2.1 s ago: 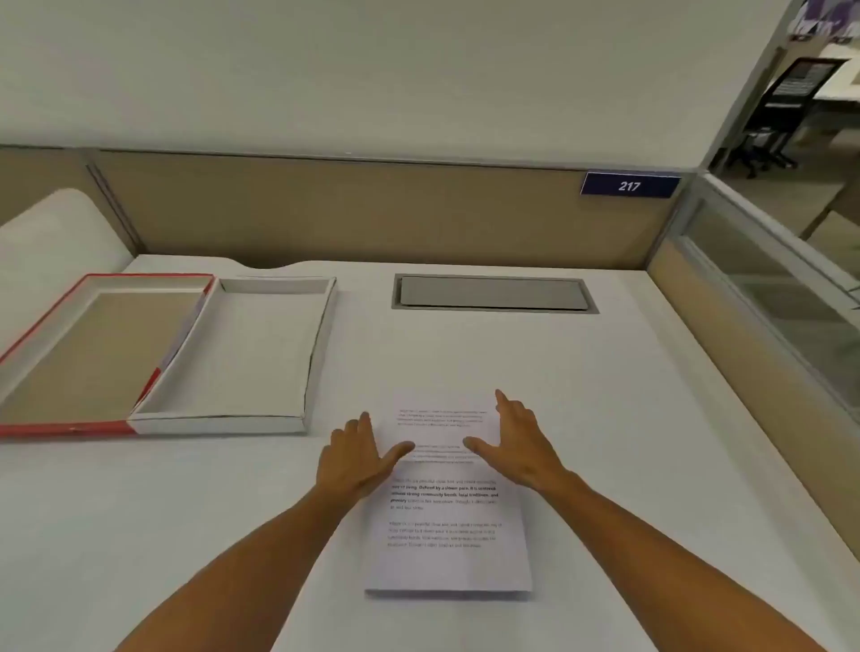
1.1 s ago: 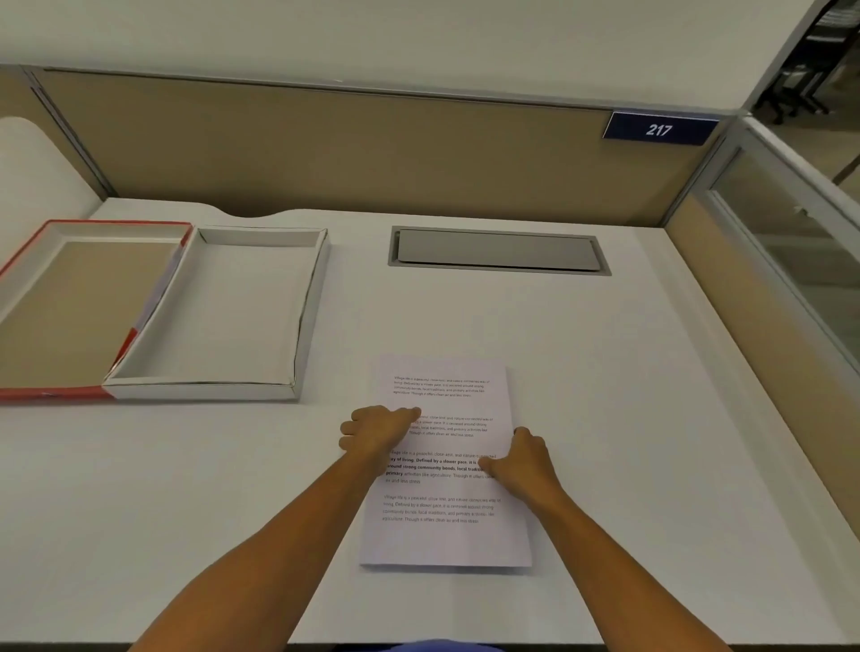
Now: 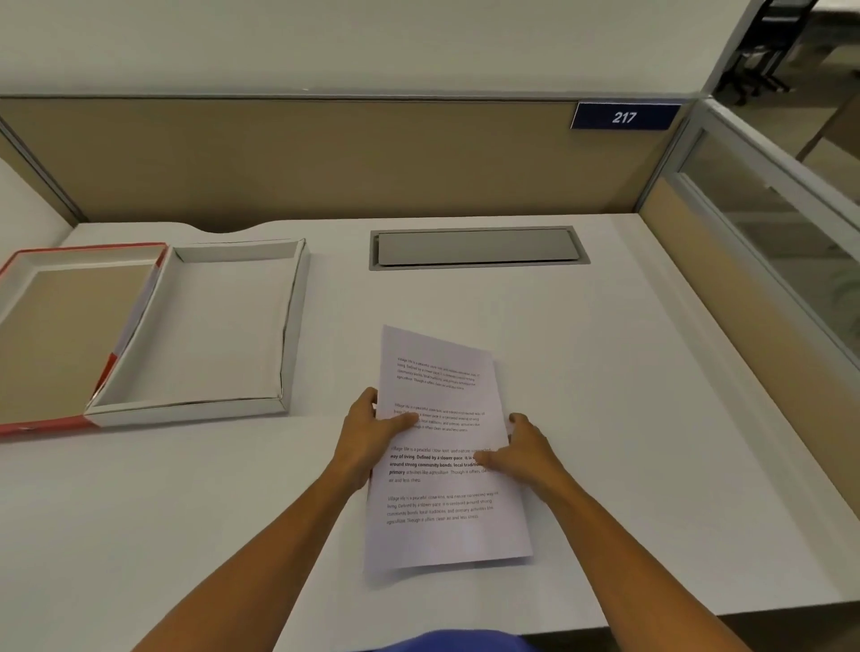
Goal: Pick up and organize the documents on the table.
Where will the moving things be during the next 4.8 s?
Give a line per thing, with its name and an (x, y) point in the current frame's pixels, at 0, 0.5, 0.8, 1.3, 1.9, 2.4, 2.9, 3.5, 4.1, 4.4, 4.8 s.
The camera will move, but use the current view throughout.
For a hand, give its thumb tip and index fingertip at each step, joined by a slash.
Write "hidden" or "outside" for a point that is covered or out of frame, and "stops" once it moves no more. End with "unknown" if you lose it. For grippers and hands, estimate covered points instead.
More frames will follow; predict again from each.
stack of printed documents: (445, 449) (467, 404) (459, 372) (446, 399) (446, 399) (443, 404) (446, 380) (447, 387) (443, 394) (441, 391) (433, 404)
left hand: (417, 417)/(399, 399) (439, 384)/(422, 344) (410, 366)/(387, 331) (402, 403)/(373, 368) (410, 420)/(380, 379) (395, 413)/(375, 371) (390, 392)/(367, 345) (401, 403)/(383, 367) (404, 411)/(385, 377) (399, 413)/(387, 382) (396, 396)/(385, 380)
right hand: (470, 454)/(506, 421) (527, 366)/(518, 357) (513, 350)/(502, 349) (484, 401)/(484, 370) (477, 412)/(490, 372) (478, 420)/(493, 377) (481, 402)/(499, 355) (479, 400)/(494, 362) (475, 404)/(488, 366) (474, 400)/(483, 367) (465, 386)/(467, 386)

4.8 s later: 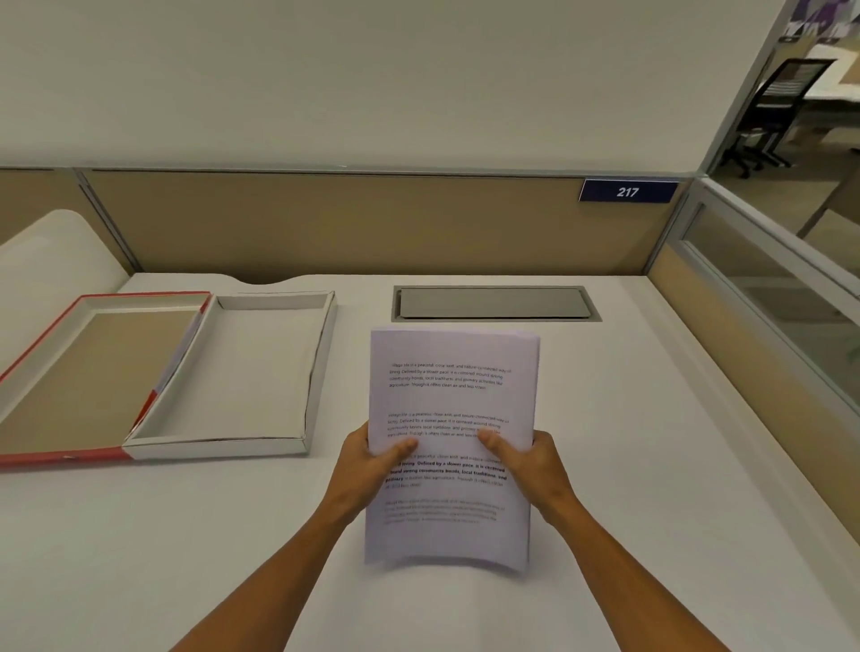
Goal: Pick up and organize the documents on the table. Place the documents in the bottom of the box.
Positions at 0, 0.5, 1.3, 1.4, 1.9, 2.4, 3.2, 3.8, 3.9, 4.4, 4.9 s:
stack of printed documents: (450, 448) (446, 485) (406, 510) (388, 499) (294, 424) (223, 357) (215, 341) (229, 348) stops
left hand: (415, 439)/(404, 424) (409, 465)/(399, 456) (368, 493)/(363, 487) (354, 480)/(349, 475) (276, 405)/(272, 400) (199, 332)/(214, 340) (206, 311)/(225, 327) (210, 326)/(222, 342) (215, 333)/(210, 344) (216, 342)/(203, 346) (226, 336)/(214, 342)
right hand: (480, 432)/(482, 433) (467, 455)/(470, 454) (432, 474)/(430, 479) (420, 462)/(415, 468) (345, 386)/(364, 389) (288, 333)/(292, 339) (274, 331)/(261, 335) (278, 342)/(276, 344) (277, 343)/(301, 343) (276, 348)/(295, 349) (266, 347)/(303, 344)

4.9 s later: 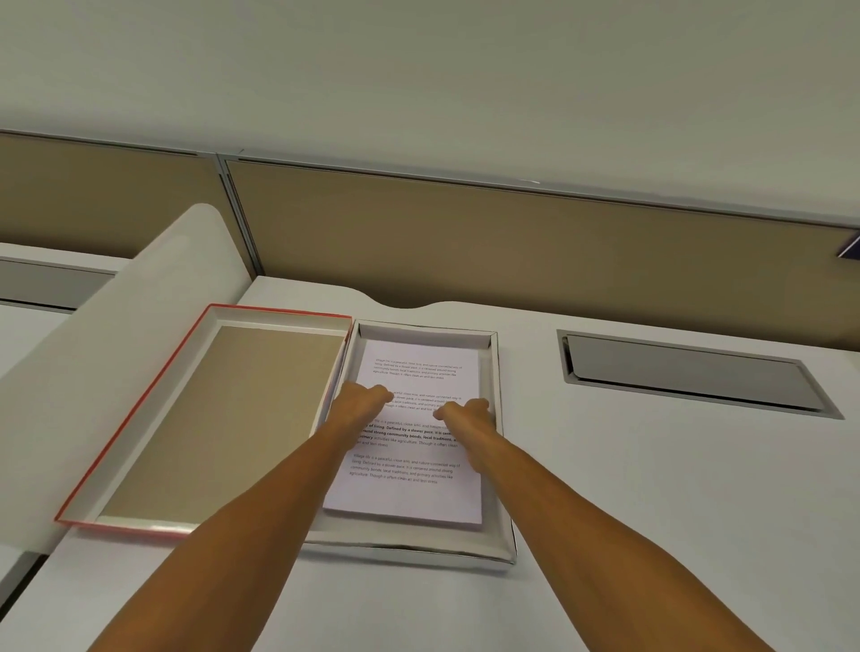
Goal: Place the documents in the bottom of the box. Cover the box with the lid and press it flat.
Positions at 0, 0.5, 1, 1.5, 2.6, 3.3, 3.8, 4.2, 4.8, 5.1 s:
orange-red box lid: (218, 417) (218, 417) (218, 417) (218, 417) (218, 417) (222, 428) (199, 407) (268, 380) (300, 399) (325, 405)
left hand: (390, 393)/(366, 391) (381, 411)/(374, 408) (403, 522)/(400, 428) (388, 514)/(394, 431) (282, 463)/(250, 442) (175, 534)/(121, 540) (195, 519)/(115, 498) (249, 511)/(196, 482) (215, 476)/(247, 480) (283, 456)/(294, 492)
right hand: (438, 414)/(470, 406) (441, 410)/(478, 401) (429, 377)/(434, 360) (419, 350)/(439, 354) (364, 373)/(371, 350) (268, 424)/(273, 386) (223, 404)/(245, 362) (227, 331)/(232, 361) (277, 368)/(293, 351) (330, 378)/(333, 354)

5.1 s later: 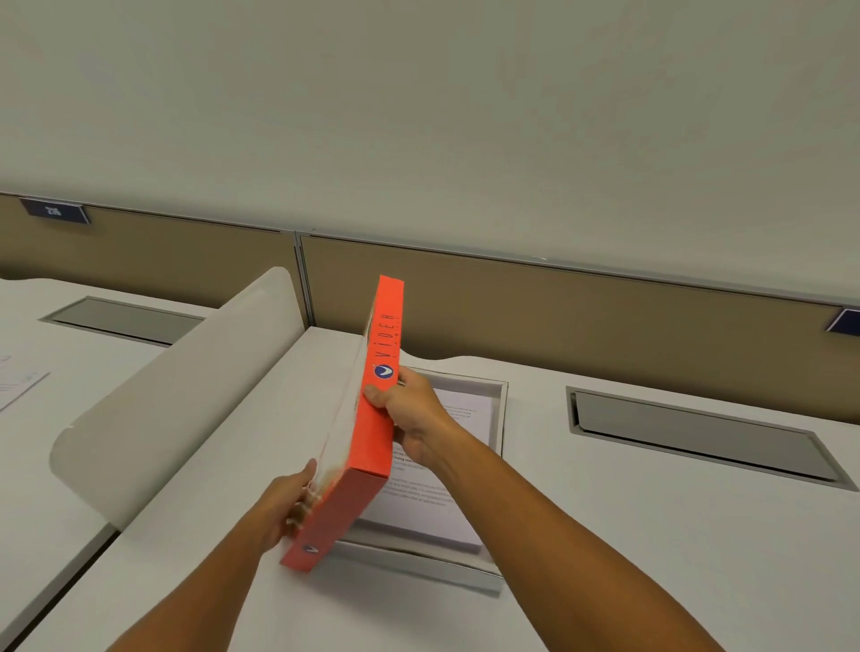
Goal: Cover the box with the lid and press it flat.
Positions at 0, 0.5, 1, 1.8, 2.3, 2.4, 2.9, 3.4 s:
orange-red box lid: (355, 423) (384, 413) (420, 445) (429, 456) (429, 461) stops
left hand: (316, 463)/(321, 496) (333, 435)/(320, 449) (361, 451)/(338, 452) (376, 458)/(355, 450) (383, 460)/(354, 452) (397, 448)/(363, 419) (424, 439)/(414, 407) (424, 441)/(415, 409)
right hand: (362, 388)/(366, 373) (422, 379)/(446, 372) (476, 451)/(496, 428) (494, 489)/(516, 456) (493, 496)/(517, 465) (488, 481)/(516, 448) (452, 442)/(484, 416) (449, 447)/(482, 419)

